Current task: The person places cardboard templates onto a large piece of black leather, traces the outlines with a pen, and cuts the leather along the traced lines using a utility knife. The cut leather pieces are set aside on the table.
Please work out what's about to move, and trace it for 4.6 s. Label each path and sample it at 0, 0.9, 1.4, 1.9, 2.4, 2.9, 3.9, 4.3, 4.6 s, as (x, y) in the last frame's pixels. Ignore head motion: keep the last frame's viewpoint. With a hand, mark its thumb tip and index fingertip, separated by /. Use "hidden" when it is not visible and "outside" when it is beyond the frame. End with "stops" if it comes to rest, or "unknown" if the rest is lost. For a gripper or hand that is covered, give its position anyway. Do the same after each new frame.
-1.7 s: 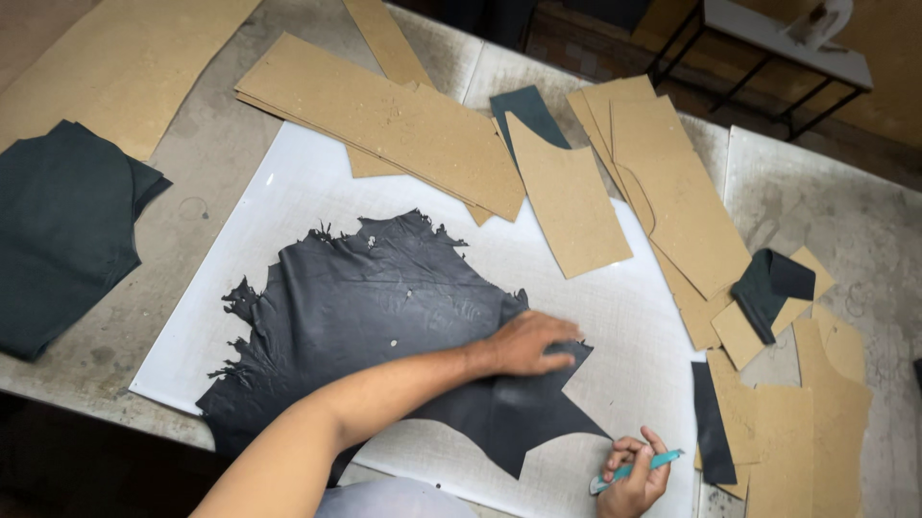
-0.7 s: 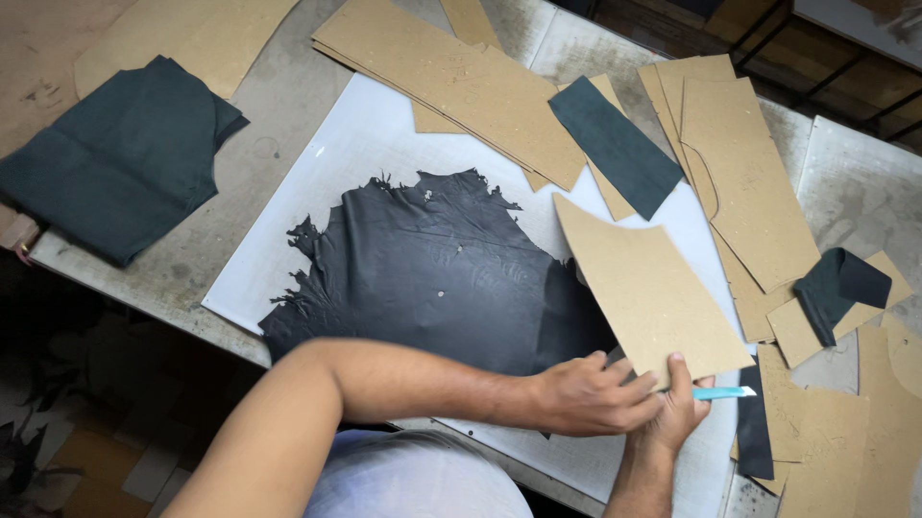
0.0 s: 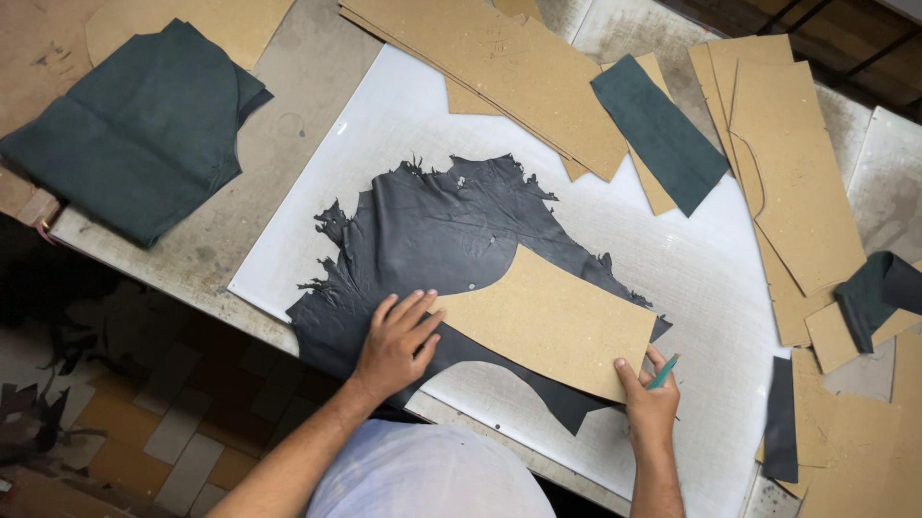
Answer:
teal utility knife: (661, 374) (549, 391) (635, 425) (630, 404) (614, 394) (688, 405) (635, 427) (641, 427) (631, 429)
curved pointed cardboard template: (559, 325) (497, 277) (521, 353) (571, 341) (561, 331) (605, 331) (550, 319) stops
left hand: (428, 331)/(437, 309) (479, 342)/(474, 305) (494, 297)/(524, 281) (462, 358)/(468, 327) (462, 368)/(467, 331) (303, 321)/(277, 298) (454, 275)/(454, 247) stops
right hand: (619, 364)/(641, 347) (551, 379)/(535, 372) (623, 411)/(619, 392) (599, 389)/(604, 386) (584, 393)/(601, 377) (648, 380)/(656, 362) (611, 409)/(618, 399) (617, 407)/(623, 399) (613, 410)/(616, 403)

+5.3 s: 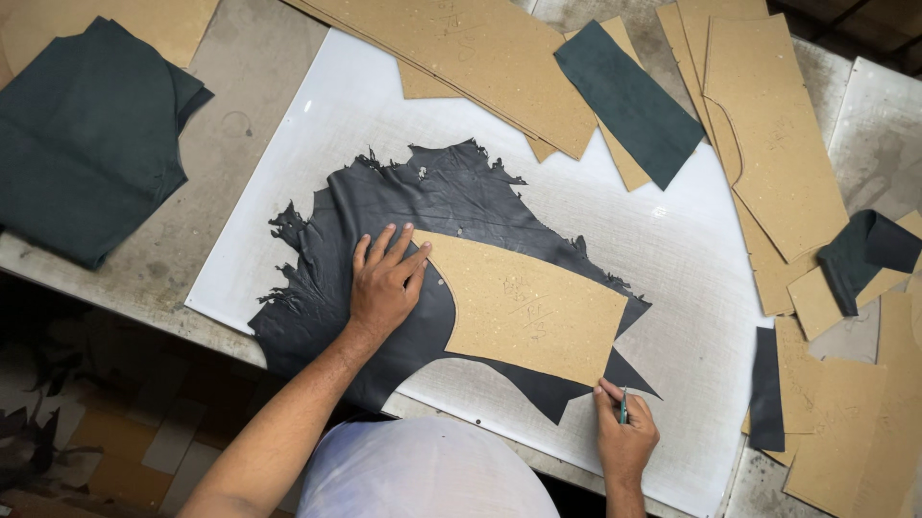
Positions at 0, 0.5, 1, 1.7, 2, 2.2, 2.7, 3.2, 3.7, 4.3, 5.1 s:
teal utility knife: (624, 407) (624, 408) (620, 411) (576, 300) (432, 227) (424, 224) (648, 306) (628, 320) (639, 353) (582, 421) hidden
curved pointed cardboard template: (530, 309) (527, 312) (522, 312) (530, 304) (526, 315) (535, 317) (529, 320) (520, 320) (519, 321) (545, 328) (556, 344)
left hand: (423, 265)/(427, 245) (421, 265)/(425, 249) (422, 268)/(424, 251) (470, 311)/(424, 246) (474, 330)/(430, 251) (473, 330)/(429, 260) (473, 333)/(427, 267) (471, 339)/(423, 283) (471, 339)/(425, 286) (455, 249)/(466, 240) (511, 276)/(536, 286)
right hand: (600, 389)/(603, 382) (599, 390)/(603, 381) (598, 392)/(602, 383) (575, 312)/(576, 294) (443, 237)/(434, 224) (430, 237)/(423, 224) (664, 320)/(648, 301) (624, 324)/(633, 315) (638, 377)/(640, 361) (575, 421)/(575, 406) (410, 278)/(419, 259)

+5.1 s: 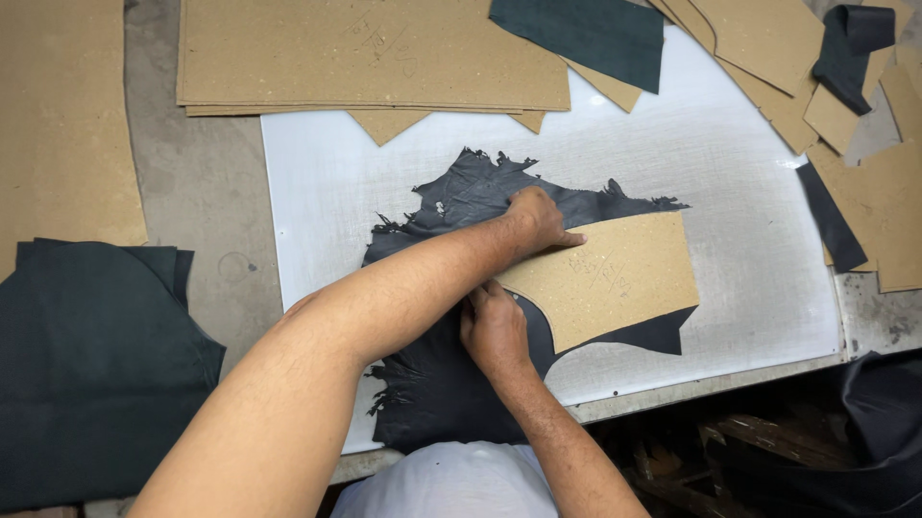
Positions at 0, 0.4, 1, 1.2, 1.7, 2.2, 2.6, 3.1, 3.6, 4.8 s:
large black leather hide: (439, 367) (439, 367) (439, 367) (439, 367) (439, 367) (439, 367) (439, 367) (439, 367) (453, 326) (519, 308)
teal utility knife: hidden hidden hidden (641, 348) (725, 300) (718, 320) (735, 292) (730, 271) (646, 185) (722, 256)
curved pointed cardboard template: (605, 276) (612, 271) (610, 273) (615, 273) (591, 275) (573, 274) (569, 272) (597, 93) stops
left hand: (552, 247)/(575, 242) (541, 244)/(579, 244) (565, 291)/(574, 248) (560, 299)/(576, 247) (560, 300)/(590, 241) (560, 306)/(525, 230) (563, 283)/(537, 235) (551, 145)/(578, 88) (525, 438)/(503, 390) (570, 282)/(552, 222)
right hand: (472, 305)/(468, 284) (548, 319)/(536, 303) (588, 369)/(572, 353) (581, 360)/(565, 352) (738, 306)/(713, 298) (721, 329)/(718, 317) (731, 276)/(742, 270) (700, 253)/(712, 246) (614, 201)/(632, 175) (701, 250)/(709, 239)

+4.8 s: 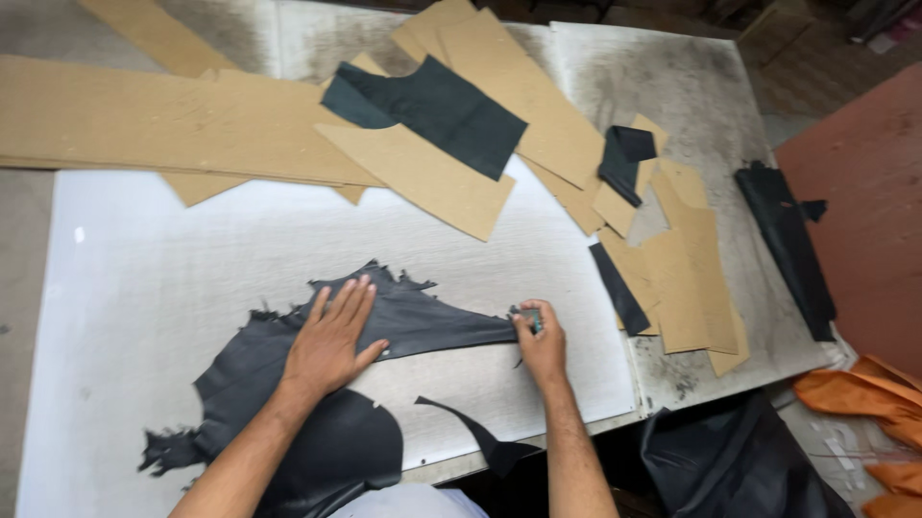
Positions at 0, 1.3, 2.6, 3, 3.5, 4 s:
large black leather hide: (288, 367) (244, 401) stops
teal utility knife: (534, 322) (474, 336) (393, 263) (385, 264) (471, 325) hidden
small rectangular cardboard template: (630, 270) (402, 328) (411, 334) (396, 326) (394, 324) (419, 332)
left hand: (390, 346)/(373, 288) (352, 349)/(357, 330) (433, 395)/(417, 345) (436, 396)/(420, 345) (432, 394)/(416, 346) (384, 315)/(413, 317)
right hand: (518, 316)/(524, 307) (458, 333)/(467, 318) (368, 315)/(359, 311) (384, 276)/(364, 273) (479, 330)/(464, 318) (367, 350)/(357, 334)

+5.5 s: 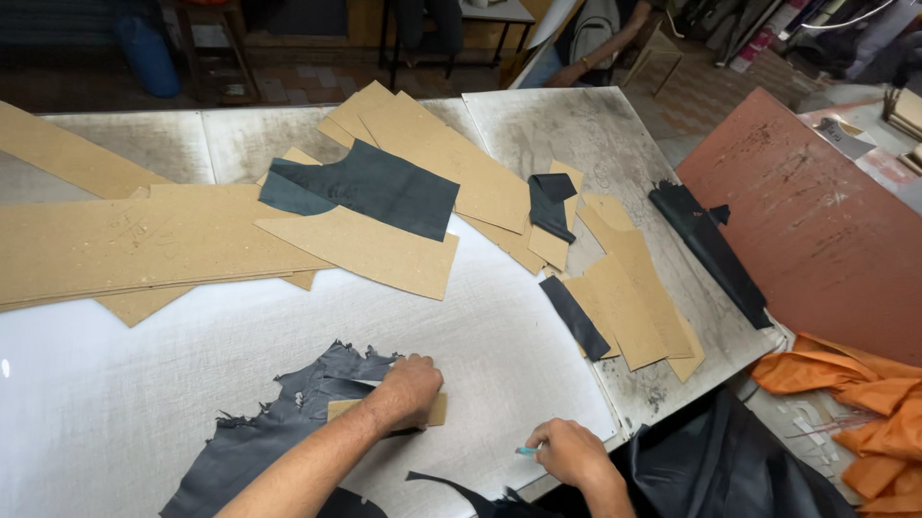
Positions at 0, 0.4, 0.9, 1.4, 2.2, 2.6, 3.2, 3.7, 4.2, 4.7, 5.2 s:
large black leather hide: (274, 432) (274, 432) outside outside (334, 392) (315, 390) (309, 423) (308, 427) (329, 415) (316, 407) (320, 418)
teal utility knife: (527, 450) (594, 330) (291, 375) (403, 479) (534, 406) (406, 425) (417, 449) (450, 438) (490, 336) (498, 347) (504, 342)
small rectangular cardboard template: (389, 411) (561, 339) (579, 321) stops
small rectangular leather piece: hidden (538, 376) (556, 348) stops
left hand: (427, 414)/(432, 395) (452, 403)/(429, 355) outside outside (68, 467)/(28, 477) (110, 465)/(84, 480) outside outside/(361, 512) (336, 474)/(275, 393) (429, 451)/(422, 376) (452, 385)/(413, 336)
right hand: (531, 457)/(524, 438) (559, 337)/(567, 311) (283, 396)/(277, 376) (380, 510)/(369, 497) (501, 409)/(501, 400) (371, 444)/(404, 395) (385, 453)/(396, 412) (422, 439)/(422, 413) (464, 347)/(483, 346) (470, 357)/(483, 352) (480, 345)/(483, 346)

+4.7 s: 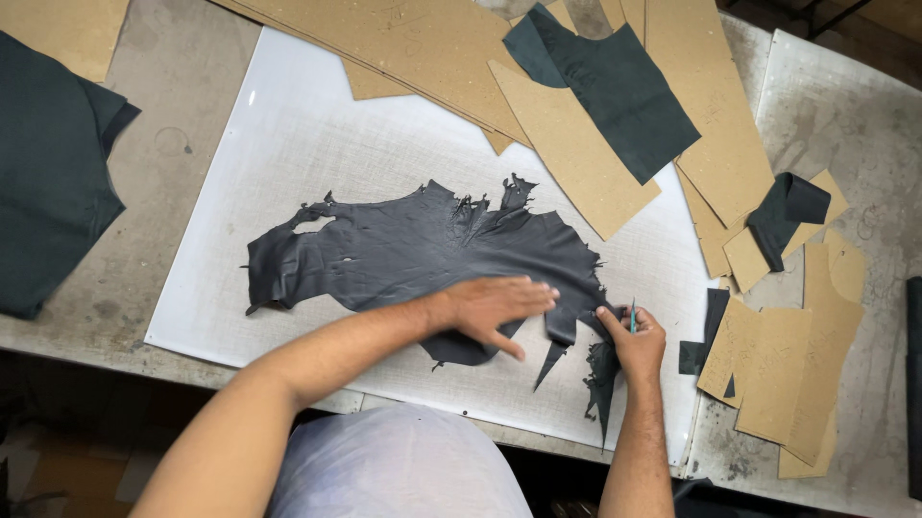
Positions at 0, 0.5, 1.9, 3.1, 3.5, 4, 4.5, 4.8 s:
large black leather hide: (454, 259) (450, 270) (420, 259) (430, 263) stops
teal utility knife: (632, 317) (641, 316) (669, 321) (669, 321) (695, 322) (753, 407) (635, 377) (550, 355)
oblong cardboard template: (774, 374) (774, 374) (774, 374) (774, 374) (774, 374) (778, 358) (823, 399) (524, 301)
left hand: (525, 359)/(553, 295) (574, 321)/(567, 256) (291, 228)/(268, 234) (369, 262)/(371, 245) (496, 364)/(499, 307) (489, 406)/(499, 356) (432, 402)/(437, 388) (475, 334)/(473, 298)
right hand: (601, 307)/(614, 312) (617, 304)/(617, 306) (430, 276)/(465, 238) (632, 329)/(640, 311) (698, 336)/(707, 320) (732, 397)/(795, 408) (832, 383)/(878, 401) (520, 352)/(533, 323)

